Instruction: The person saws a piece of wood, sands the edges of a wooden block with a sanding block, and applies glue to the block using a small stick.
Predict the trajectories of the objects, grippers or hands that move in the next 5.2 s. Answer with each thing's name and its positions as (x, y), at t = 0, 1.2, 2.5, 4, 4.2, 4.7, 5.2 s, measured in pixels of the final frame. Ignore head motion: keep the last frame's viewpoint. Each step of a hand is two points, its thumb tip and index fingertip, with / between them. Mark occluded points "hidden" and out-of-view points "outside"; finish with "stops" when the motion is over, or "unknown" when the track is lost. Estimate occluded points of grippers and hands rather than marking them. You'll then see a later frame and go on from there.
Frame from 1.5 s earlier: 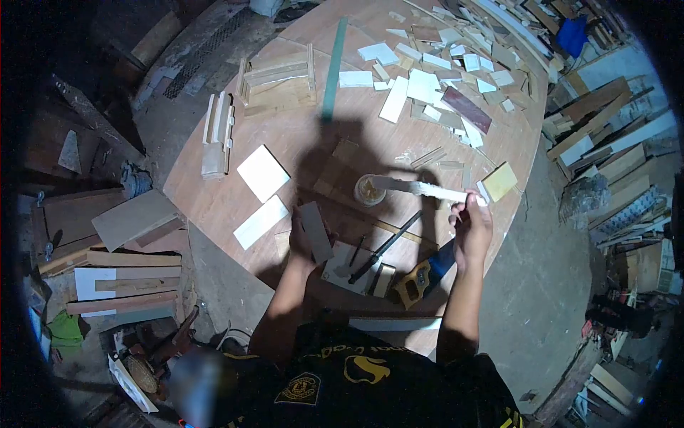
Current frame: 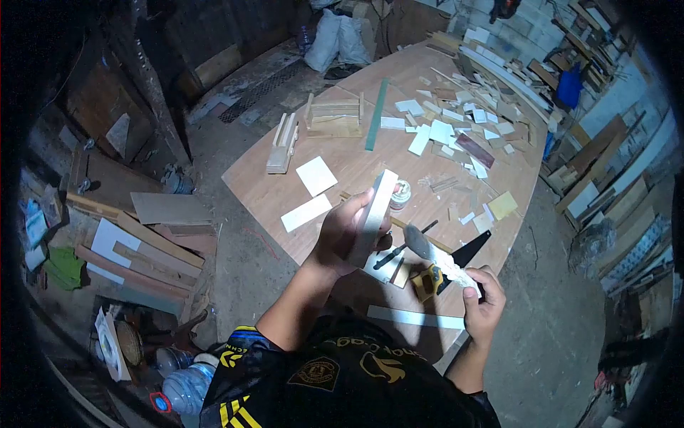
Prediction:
wooden block: (373, 216) (379, 180) (384, 181) (373, 191) (375, 194) (375, 201) (376, 204)
glue-coated white stick: (442, 260) (416, 234) (432, 200) (399, 226) (403, 225) (424, 216) (420, 219)
left hand: (367, 195)/(396, 192) (382, 146)/(408, 158) (386, 157)/(398, 175) (370, 164)/(392, 179) (371, 166)/(394, 180) (379, 175)/(389, 193) (382, 188)/(393, 200)
right hand: (459, 286)/(464, 271) (426, 270)/(441, 258) (444, 241)/(432, 238) (416, 257)/(426, 243) (420, 256)/(430, 243) (434, 252)/(446, 242) (435, 251)/(446, 240)

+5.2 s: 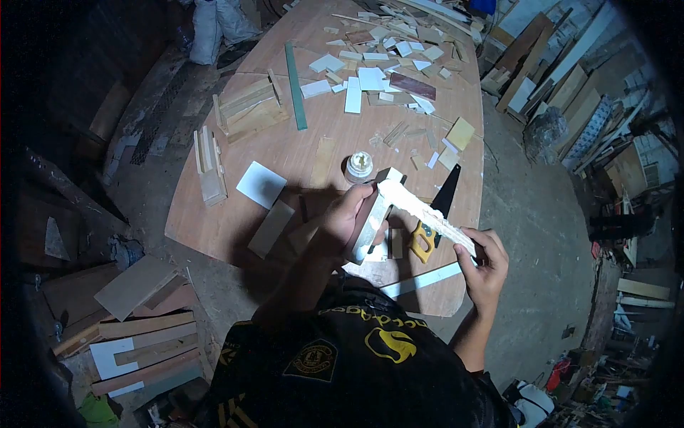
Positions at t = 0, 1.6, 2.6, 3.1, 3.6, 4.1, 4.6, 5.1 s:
wooden block: (371, 217) (368, 201) stops
glue-coated white stick: (426, 215) (412, 253) (404, 254) (404, 247) (404, 242) (411, 217) (420, 216) (404, 248)
left hand: (371, 197)/(387, 203) (360, 177)/(384, 179) (356, 172)/(380, 175) (352, 171)/(378, 175) (354, 172)/(379, 176) (355, 169)/(381, 172) (357, 173)/(387, 176) (357, 174)/(377, 184)
right hand: (457, 246)/(465, 230) (451, 267)/(456, 250) (445, 268)/(448, 249) (446, 262)/(448, 243) (445, 258)/(447, 239) (447, 247)/(453, 227) (457, 240)/(465, 221) (446, 261)/(448, 240)

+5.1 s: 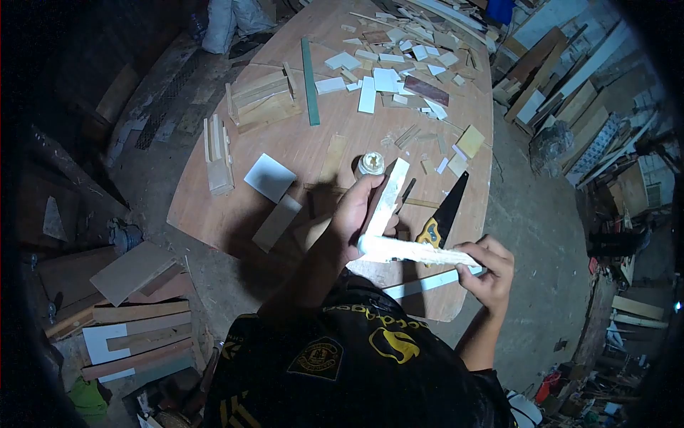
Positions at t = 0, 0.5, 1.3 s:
glue-coated white stick: (418, 251) (421, 241) (438, 228)
right hand: (458, 266)/(461, 246) (461, 259)/(466, 238) (474, 250)/(478, 229)

